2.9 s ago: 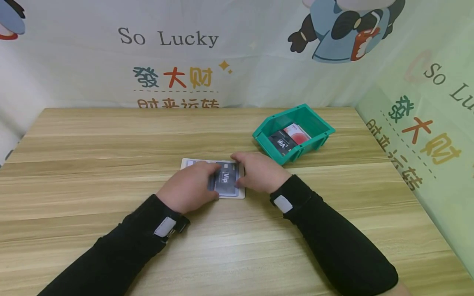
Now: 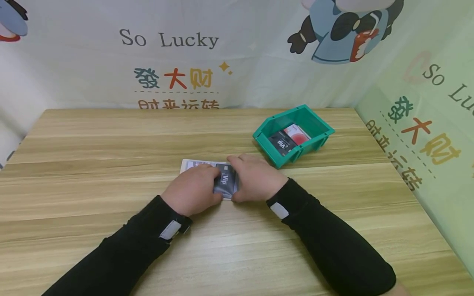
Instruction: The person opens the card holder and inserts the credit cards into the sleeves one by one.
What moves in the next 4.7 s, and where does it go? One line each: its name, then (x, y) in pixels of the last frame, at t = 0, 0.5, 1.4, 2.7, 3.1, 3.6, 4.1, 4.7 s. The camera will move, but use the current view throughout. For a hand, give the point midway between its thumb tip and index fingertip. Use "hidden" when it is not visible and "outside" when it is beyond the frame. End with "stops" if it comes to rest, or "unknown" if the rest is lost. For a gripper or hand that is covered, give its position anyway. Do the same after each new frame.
left hand: (216, 185) (217, 184) (217, 166) (192, 172) (198, 175) (200, 179) stops
right hand: (225, 176) (225, 177) (216, 165) (241, 145) (272, 143) (275, 145) (277, 142) (279, 134)

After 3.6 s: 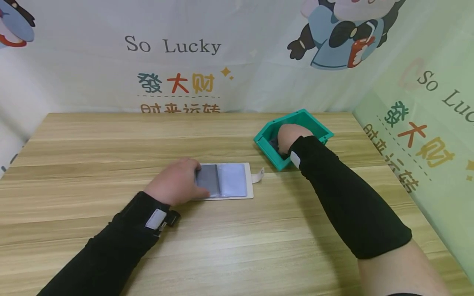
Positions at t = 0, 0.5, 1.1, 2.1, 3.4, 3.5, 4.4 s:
black card with large Vip lettering: (276, 145) (278, 145) (285, 144) (241, 166) (229, 177) stops
right hand: (275, 148) (277, 145) (279, 137) (238, 154) (229, 165) (229, 166) (225, 164)

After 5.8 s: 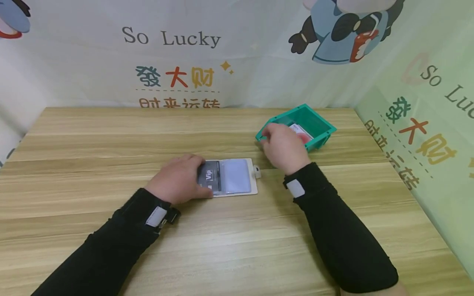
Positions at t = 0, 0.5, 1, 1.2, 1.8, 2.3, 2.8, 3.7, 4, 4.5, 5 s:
black chip card: (283, 140) (283, 140) (283, 140) (283, 140) (276, 137) (277, 137) (279, 128) (236, 153) (232, 158) (226, 162) (220, 163)
left hand: (206, 175) (206, 174) (206, 175) (206, 175) (206, 175) (206, 174) (205, 174) (213, 153) (218, 151) (217, 153) (211, 152)
right hand: (254, 140) (279, 142) (279, 142) (279, 141) (278, 135) (276, 135) (281, 126) (240, 138) (233, 145) (228, 148) (234, 159)

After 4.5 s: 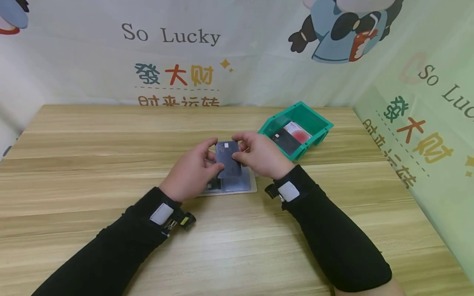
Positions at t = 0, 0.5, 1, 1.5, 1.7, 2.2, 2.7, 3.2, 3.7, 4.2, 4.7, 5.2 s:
black chip card: (228, 159) (220, 160) (216, 165) (213, 170) (213, 171) (215, 172) (218, 172) (219, 171) (222, 171) (227, 172) (232, 173) (234, 173)
left hand: (217, 151) (211, 150) (207, 153) (205, 158) (205, 159) (206, 161) (212, 165) (213, 164) (215, 166) (217, 168) (221, 166) (223, 166)
right hand: (227, 147) (233, 158) (235, 165) (235, 166) (235, 166) (234, 167) (234, 166) (235, 167) (235, 166) stops

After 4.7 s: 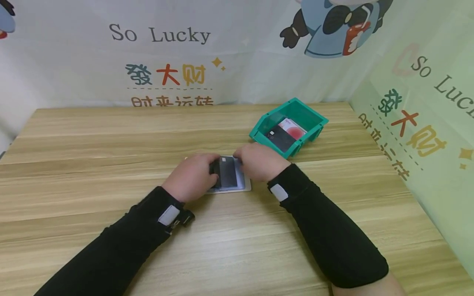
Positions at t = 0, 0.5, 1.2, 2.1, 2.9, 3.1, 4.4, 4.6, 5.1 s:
black chip card: (226, 172) (228, 172) (230, 172) (228, 169) (227, 171) (228, 171) (218, 174) (217, 174) (211, 173)
left hand: (215, 165) (217, 166) (216, 165) (211, 164) (203, 171) stops
right hand: (233, 162) (233, 162) (231, 157) (225, 156) (220, 160) (219, 159) (206, 160) stops

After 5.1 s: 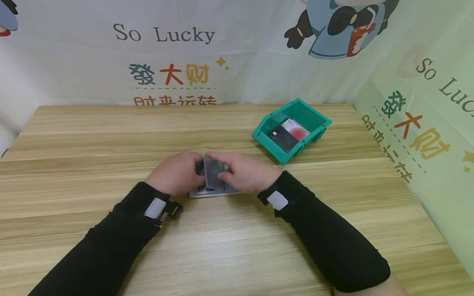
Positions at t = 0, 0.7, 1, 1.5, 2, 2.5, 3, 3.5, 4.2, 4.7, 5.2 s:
black chip card: (283, 139) (283, 139) (283, 139) (283, 139) (283, 139) (283, 139) (269, 133) (277, 126) (240, 129) (229, 148) (227, 160)
left hand: (204, 170) (197, 161) (204, 170) stops
right hand: (209, 163) (210, 172) (209, 173) (260, 133) (275, 141) (275, 139) (275, 135) (275, 125) (248, 123) (236, 143) (233, 152)

